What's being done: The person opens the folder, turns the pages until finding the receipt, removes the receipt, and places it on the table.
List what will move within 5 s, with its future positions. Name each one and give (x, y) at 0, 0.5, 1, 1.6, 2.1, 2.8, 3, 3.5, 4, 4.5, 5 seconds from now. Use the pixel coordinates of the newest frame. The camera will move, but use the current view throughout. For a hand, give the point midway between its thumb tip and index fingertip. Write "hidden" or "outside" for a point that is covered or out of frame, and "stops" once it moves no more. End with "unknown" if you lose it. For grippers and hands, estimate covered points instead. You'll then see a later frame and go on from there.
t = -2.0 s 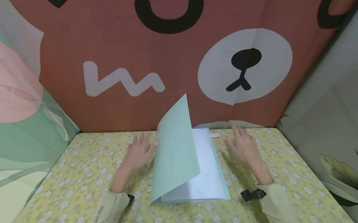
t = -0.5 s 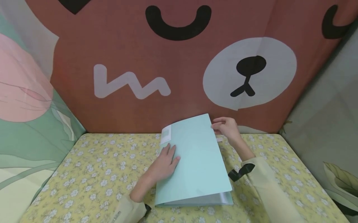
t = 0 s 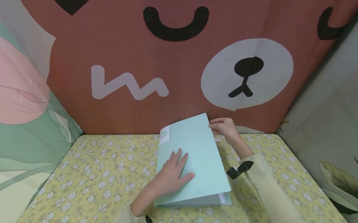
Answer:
mint green folder: (190, 161) (187, 159) (181, 157) (165, 156) (156, 165) (159, 168) (160, 167) (155, 164) stops
white sheet with printed table: (206, 200) (206, 200) (206, 200) (206, 200) (206, 200) (206, 200) (206, 200) (206, 200) (206, 200) (206, 200) (193, 166)
left hand: (192, 163) (198, 182) (190, 179) (164, 172) (119, 165) (145, 178) (161, 175) (183, 178) (182, 180) unknown
right hand: (212, 124) (205, 119) (196, 112) (190, 113) (195, 119) (204, 127) (206, 131) (205, 137) (205, 138) (204, 139) (205, 136)

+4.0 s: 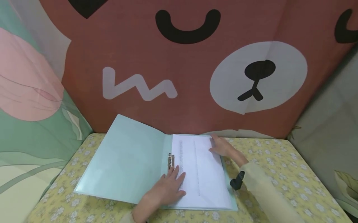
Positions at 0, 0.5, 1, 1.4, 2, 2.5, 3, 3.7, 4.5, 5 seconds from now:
white sheet with printed table: (199, 170) (199, 170) (199, 169) (198, 168) (198, 168) (198, 168) (198, 165) (189, 163) (172, 162) (162, 164)
right hand: (212, 141) (211, 142) (212, 138) (218, 135) (217, 138) (216, 137) (212, 132) (194, 124) (174, 124) (170, 124)

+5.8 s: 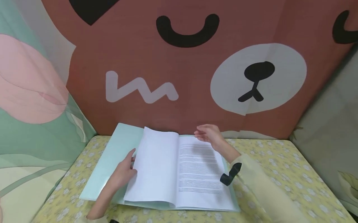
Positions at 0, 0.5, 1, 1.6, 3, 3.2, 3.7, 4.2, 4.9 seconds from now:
left hand: (136, 160) (139, 170) (141, 172) (138, 169) unknown
right hand: (199, 128) (215, 135) (218, 141) (216, 144) (214, 144) (214, 143) (213, 144) (217, 138) (217, 138)

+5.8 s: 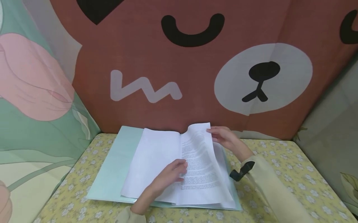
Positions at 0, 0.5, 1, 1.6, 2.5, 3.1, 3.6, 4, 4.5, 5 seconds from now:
white sheet with dense text: (201, 164) (185, 159) (171, 163) (166, 164) (157, 163) (156, 166) (155, 167) stops
left hand: (188, 163) (180, 154) (169, 149) (161, 155) (142, 157) (140, 162) (137, 167) (137, 170) (178, 173) (182, 177)
right hand: (208, 130) (195, 123) (182, 123) (174, 124) (209, 134) (220, 141) (219, 142) (217, 143) stops

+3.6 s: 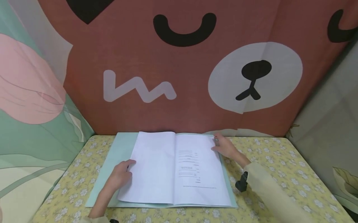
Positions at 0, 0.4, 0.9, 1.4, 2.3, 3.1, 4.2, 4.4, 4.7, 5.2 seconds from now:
left hand: (133, 168) (133, 170) (174, 172) (178, 176) unknown
right hand: (214, 141) (212, 141) (212, 142) (210, 142) (210, 143) (217, 137) (217, 136) (215, 135) (212, 134) (205, 130)

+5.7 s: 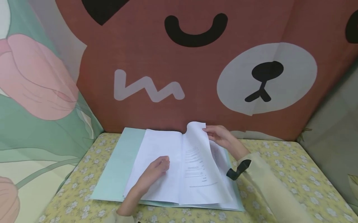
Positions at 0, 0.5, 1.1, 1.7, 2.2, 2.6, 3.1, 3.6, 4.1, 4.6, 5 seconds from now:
white sheet with sparse text: (201, 163) (191, 162) (174, 165) (165, 169) (163, 167) (161, 167) (160, 168) (160, 168) (159, 167) stops
left hand: (170, 159) (166, 154) (155, 153) (156, 163) (153, 163) (150, 164) (145, 167) (142, 165) unknown
right hand: (204, 128) (192, 126) (174, 127) (164, 133) (163, 132) (181, 128) (211, 130) (225, 138) (222, 142) (220, 143) (219, 144)

